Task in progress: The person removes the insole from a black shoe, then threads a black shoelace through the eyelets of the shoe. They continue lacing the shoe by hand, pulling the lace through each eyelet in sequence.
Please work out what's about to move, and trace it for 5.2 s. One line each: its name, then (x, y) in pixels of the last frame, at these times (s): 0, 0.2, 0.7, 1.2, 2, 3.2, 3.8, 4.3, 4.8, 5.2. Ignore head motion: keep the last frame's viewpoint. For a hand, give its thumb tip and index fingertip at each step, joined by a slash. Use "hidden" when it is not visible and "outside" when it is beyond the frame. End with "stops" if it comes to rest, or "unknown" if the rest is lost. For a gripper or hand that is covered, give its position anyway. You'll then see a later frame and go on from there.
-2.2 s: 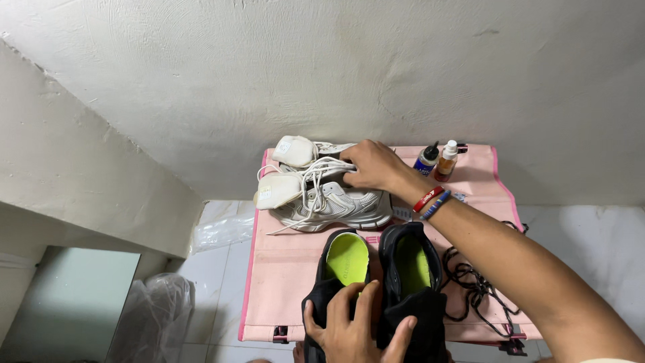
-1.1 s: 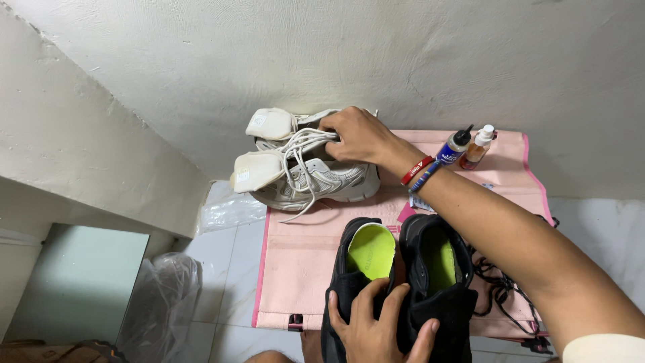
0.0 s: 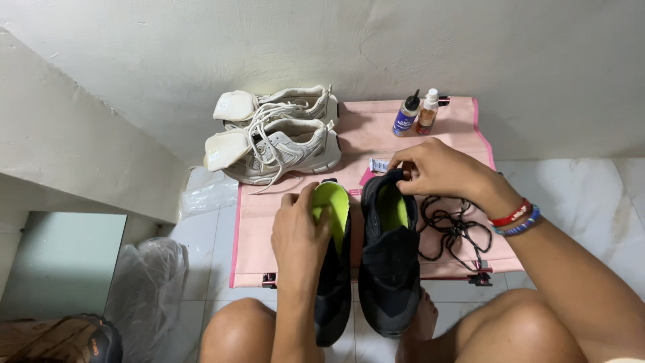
black shoe with protruding green insole: (331, 260) (330, 257) (344, 230) (352, 233) (346, 231) (278, 240) (272, 237) (262, 235) (254, 245) (254, 240)
black shoe with green lining: (389, 252) (397, 242) (404, 209) (410, 218) (402, 213) stops
left hand: (327, 212)/(316, 185) (325, 202)/(319, 175) (342, 169)/(344, 153) (359, 212)/(341, 167) (335, 199)/(325, 193) (246, 213)/(241, 230) (243, 208)/(243, 218) (223, 209)/(225, 212) (219, 200)/(205, 213) (218, 215)/(211, 201)
right hand: (401, 187)/(391, 174) (404, 175)/(395, 168) (413, 150)/(408, 135) (407, 197)/(410, 216) (413, 178)/(408, 174) (409, 174)/(402, 167) (424, 194)/(408, 191) (421, 192)/(408, 193) (426, 195)/(411, 190) (429, 196)/(411, 186)

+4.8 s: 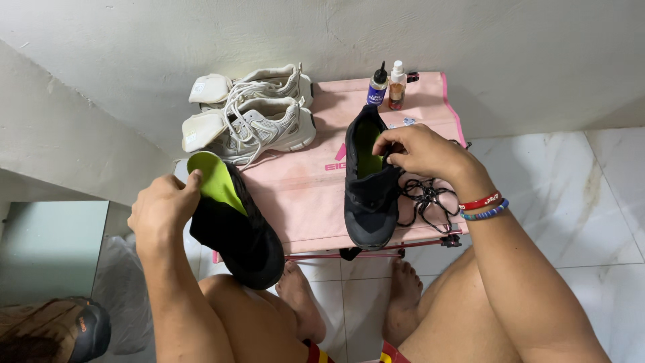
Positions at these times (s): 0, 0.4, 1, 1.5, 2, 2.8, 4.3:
black shoe with protruding green insole: (235, 222) (235, 219) (239, 194) (245, 171) (244, 171) (235, 171) (235, 171)
black shoe with green lining: (372, 182) (372, 182) (372, 182) (372, 182) (372, 182) (363, 187) (357, 189)
left hand: (195, 174)/(183, 190) (196, 192)/(189, 181) (188, 190)/(199, 195) (205, 180)/(207, 181) (202, 177)/(153, 181) (336, 180)/(339, 174) (363, 186)/(341, 162)
right hand: (391, 161)/(378, 157) (393, 160)/(377, 153) (392, 163)/(377, 154) (390, 163)/(376, 153) (396, 162)/(378, 155) (396, 167)/(387, 170) (367, 133)/(358, 129)

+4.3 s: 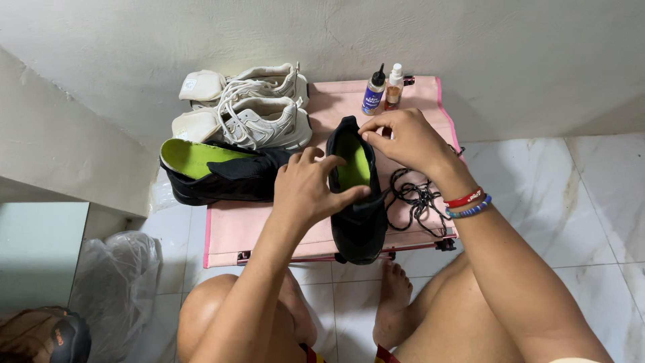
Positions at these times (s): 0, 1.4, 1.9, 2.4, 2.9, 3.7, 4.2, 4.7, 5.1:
left hand: (365, 191)/(340, 166) (361, 206)/(334, 163) (339, 196)/(326, 165) (352, 210)/(334, 159) (344, 184)/(337, 159) (336, 192)/(330, 168) (348, 179)/(333, 165) (347, 169)/(337, 162) (343, 163)/(336, 144)
right hand: (367, 137)/(359, 133) (359, 143)/(353, 146) (361, 164)/(352, 161) (380, 171)/(355, 180) (377, 166)/(351, 170) (361, 181)/(369, 172) (367, 164)/(367, 157) (365, 175)/(364, 150) (414, 150)/(409, 132)

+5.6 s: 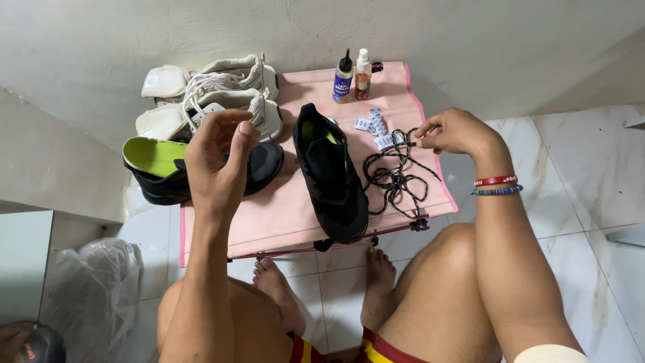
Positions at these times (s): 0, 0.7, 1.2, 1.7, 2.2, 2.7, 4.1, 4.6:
black speckled shoelace: (397, 177) (398, 176) (397, 178) (395, 193) (394, 175) (399, 196) (353, 166) (364, 147)
left hand: (245, 122)/(249, 114) (301, 145)/(299, 137) (320, 156)/(319, 146) (344, 169)/(344, 162) (172, 121)/(180, 121) (349, 175)/(344, 149) (340, 176)/(342, 190) (256, 155)/(256, 179)
right hand: (423, 145)/(419, 137) (428, 123)/(431, 121) (393, 118)/(396, 91) (344, 180)/(350, 154) (393, 133)/(388, 120) (349, 165)/(344, 154) (344, 163)/(354, 156) (400, 157)/(389, 150)

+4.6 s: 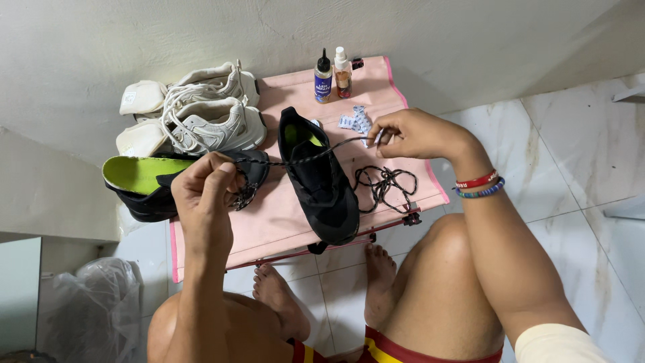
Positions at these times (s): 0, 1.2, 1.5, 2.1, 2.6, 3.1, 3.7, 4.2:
black speckled shoelace: (341, 147) (346, 167) (348, 155) (348, 151) (344, 149) (343, 148) (311, 168) (317, 177)
left hand: (230, 165)/(233, 190) (288, 179)/(283, 198) (288, 178)/(282, 198) (292, 179)/(287, 195) (292, 177)/(285, 193) (291, 174)/(283, 195) (285, 174)/(284, 193) (297, 207)/(287, 218)
right hand: (382, 153)/(372, 146) (385, 157)/(388, 151) (382, 155)/(372, 138) (378, 189)/(375, 188) (379, 128)/(377, 130) (371, 124)/(363, 114) (334, 162)/(329, 160) (341, 144)/(335, 141)

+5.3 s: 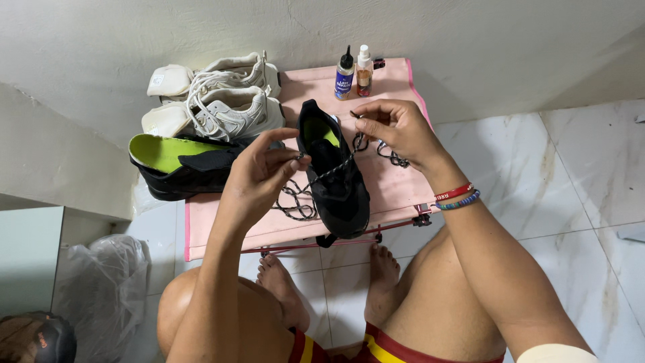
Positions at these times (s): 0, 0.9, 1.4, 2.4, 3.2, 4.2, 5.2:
left hand: (299, 164)/(299, 131) (294, 165)/(293, 156) (290, 164)/(294, 154) (292, 163)/(291, 154) (309, 173)/(320, 173) (316, 181)/(320, 171) (309, 177)/(313, 176)
right hand: (356, 122)/(354, 113) (355, 126)/(351, 119) (332, 142)/(330, 134) (348, 126)/(345, 122) (349, 150)/(347, 148) (352, 146)/(350, 142) (356, 163)/(353, 162)

